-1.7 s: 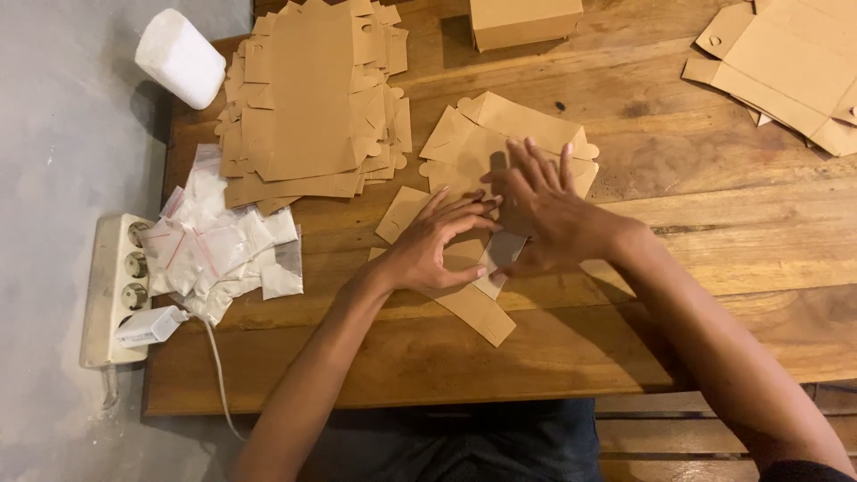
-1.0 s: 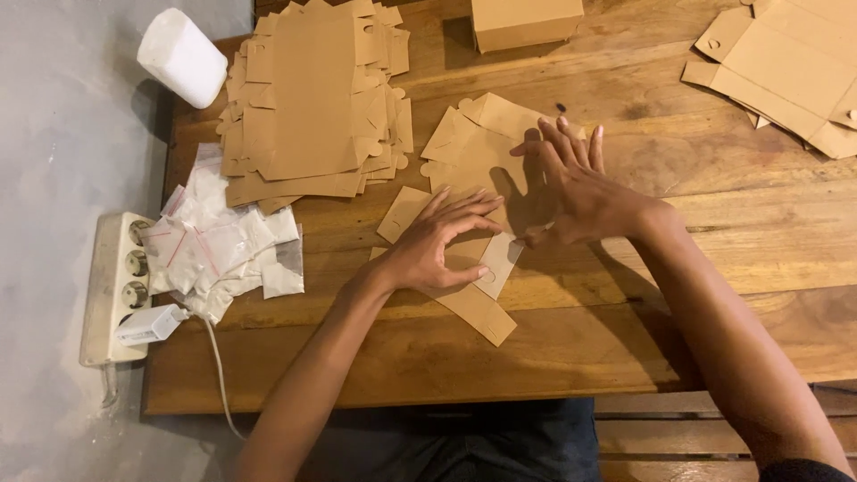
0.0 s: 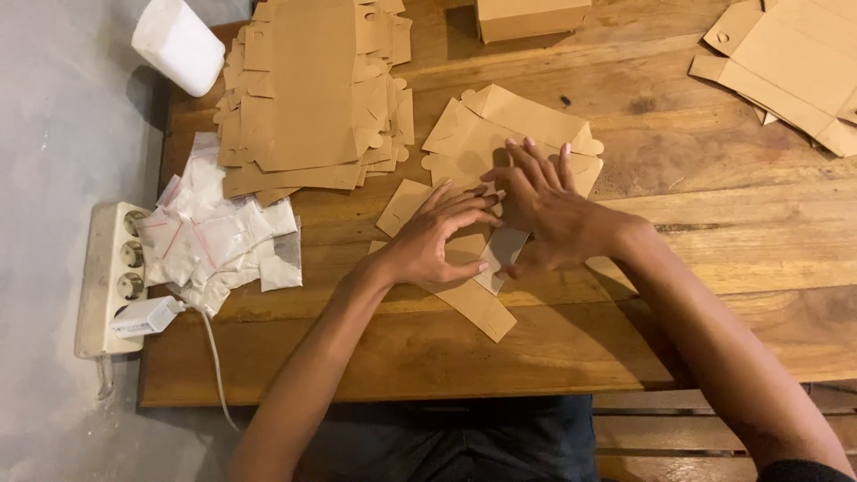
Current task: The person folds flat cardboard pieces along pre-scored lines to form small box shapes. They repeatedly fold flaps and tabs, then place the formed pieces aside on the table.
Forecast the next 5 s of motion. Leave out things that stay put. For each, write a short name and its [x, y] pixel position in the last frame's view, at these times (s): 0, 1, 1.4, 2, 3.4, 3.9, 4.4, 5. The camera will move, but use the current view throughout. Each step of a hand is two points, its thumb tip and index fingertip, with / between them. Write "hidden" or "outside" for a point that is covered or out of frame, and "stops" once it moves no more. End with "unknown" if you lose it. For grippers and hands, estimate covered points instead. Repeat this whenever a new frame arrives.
flat die-cut cardboard box blank: [487, 206] [484, 206] [483, 206] [485, 208] [503, 192] stops
left hand: [490, 273]/[500, 226] [488, 270]/[501, 228] [489, 271]/[500, 227] [425, 237]/[413, 174] [459, 232]/[464, 211] [460, 251]/[460, 202] [464, 272]/[461, 202] [455, 229]/[459, 197]
right hand: [501, 288]/[485, 177] [512, 250]/[510, 157] [492, 290]/[479, 185] [519, 252]/[508, 162] [476, 227]/[460, 190] [479, 231]/[460, 189] [483, 242]/[461, 191] [484, 264]/[461, 192]

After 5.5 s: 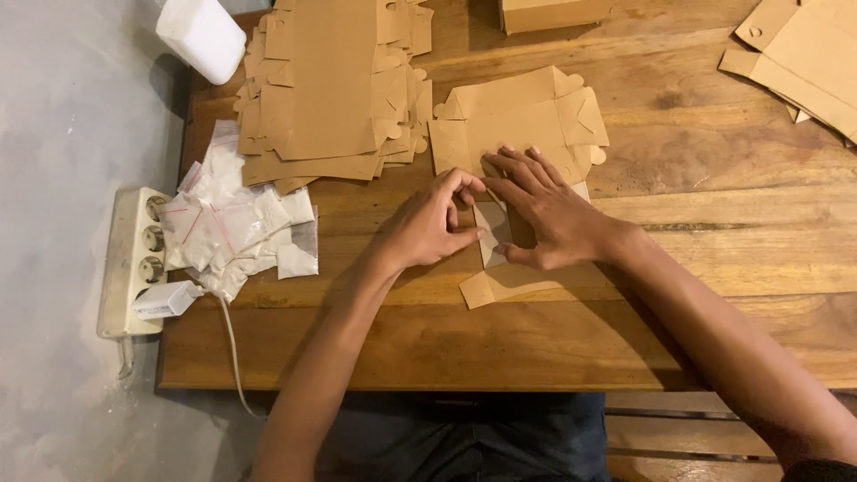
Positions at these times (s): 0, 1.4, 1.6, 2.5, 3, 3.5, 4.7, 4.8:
left hand: [478, 239]/[477, 194] [476, 208]/[473, 185] [476, 217]/[476, 188] [477, 238]/[477, 197] [474, 208]/[474, 189] [482, 249]/[476, 194] [469, 202]/[469, 181] [471, 208]/[470, 181]

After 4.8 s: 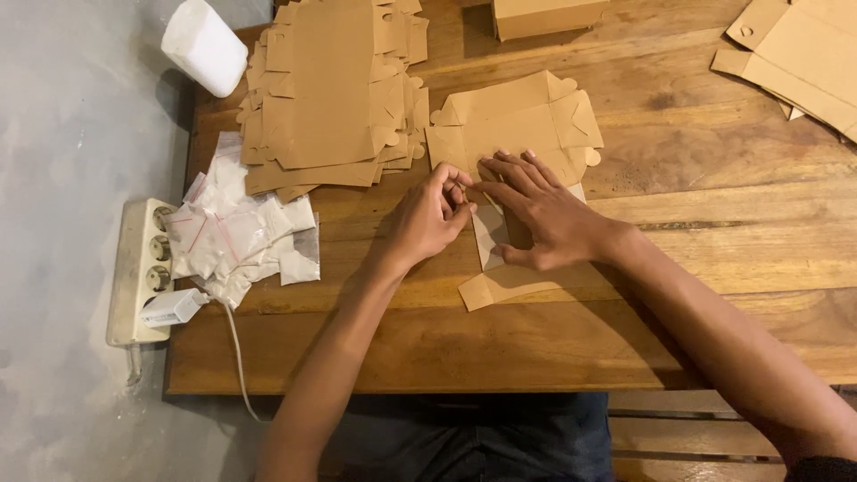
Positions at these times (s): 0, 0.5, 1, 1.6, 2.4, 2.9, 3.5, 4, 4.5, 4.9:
left hand: [468, 211]/[467, 185] [473, 247]/[466, 180] [484, 269]/[472, 182] [468, 221]/[467, 176] [477, 247]/[469, 183] [476, 240]/[467, 173] [473, 228]/[459, 169] [480, 253]/[467, 174] [468, 210]/[463, 171] [478, 244]/[467, 178]
right hand: [498, 259]/[475, 189] [496, 248]/[475, 188] [496, 214]/[478, 185] stops

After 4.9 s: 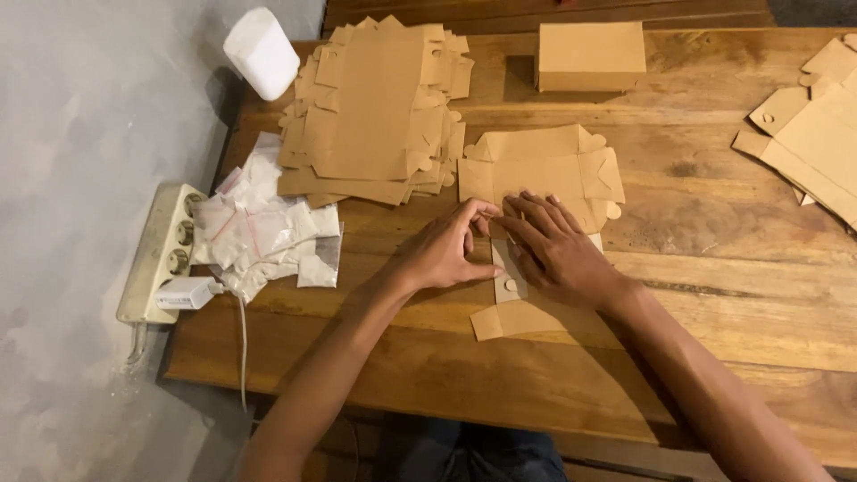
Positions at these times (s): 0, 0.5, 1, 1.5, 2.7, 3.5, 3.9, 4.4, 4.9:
flat die-cut cardboard box blank: [541, 232] [542, 233] [545, 232] [531, 188] [504, 259] [502, 259] [501, 267] [490, 275] [489, 275]
left hand: [496, 279]/[493, 215] [496, 258]/[490, 208] [476, 254]/[507, 233] [464, 210]/[455, 210] [479, 234]/[468, 177] [516, 296]/[526, 232] [518, 305]/[530, 237] [519, 301]/[528, 229] [517, 295]/[527, 223]
right hand: [512, 251]/[496, 221] [514, 253]/[500, 228] [611, 246]/[559, 232] [640, 243]/[629, 224] [590, 227]/[609, 201] [554, 271]/[535, 257] [545, 283]/[535, 274] [544, 288]/[530, 239] [542, 296]/[536, 237]

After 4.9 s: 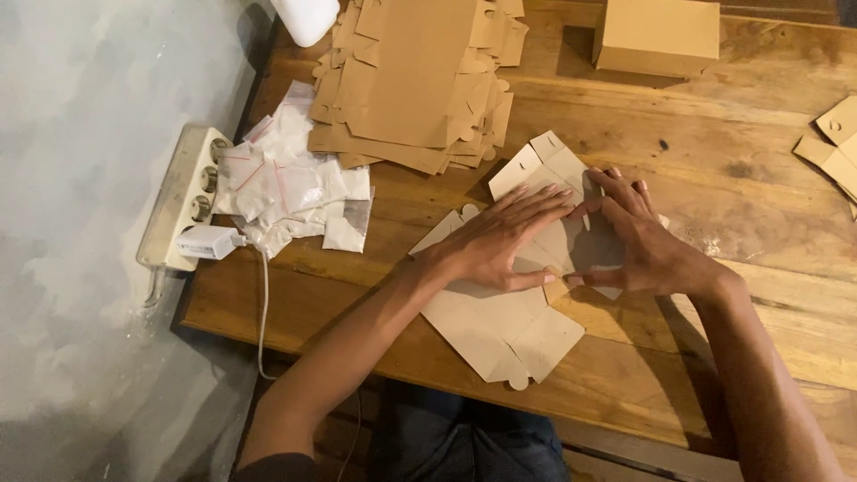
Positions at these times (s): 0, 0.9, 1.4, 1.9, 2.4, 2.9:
right hand: [579, 283]/[578, 222] [556, 298]/[576, 203] [569, 295]/[585, 183] [540, 314]/[559, 185] [582, 284]/[605, 171] [566, 297]/[576, 180]

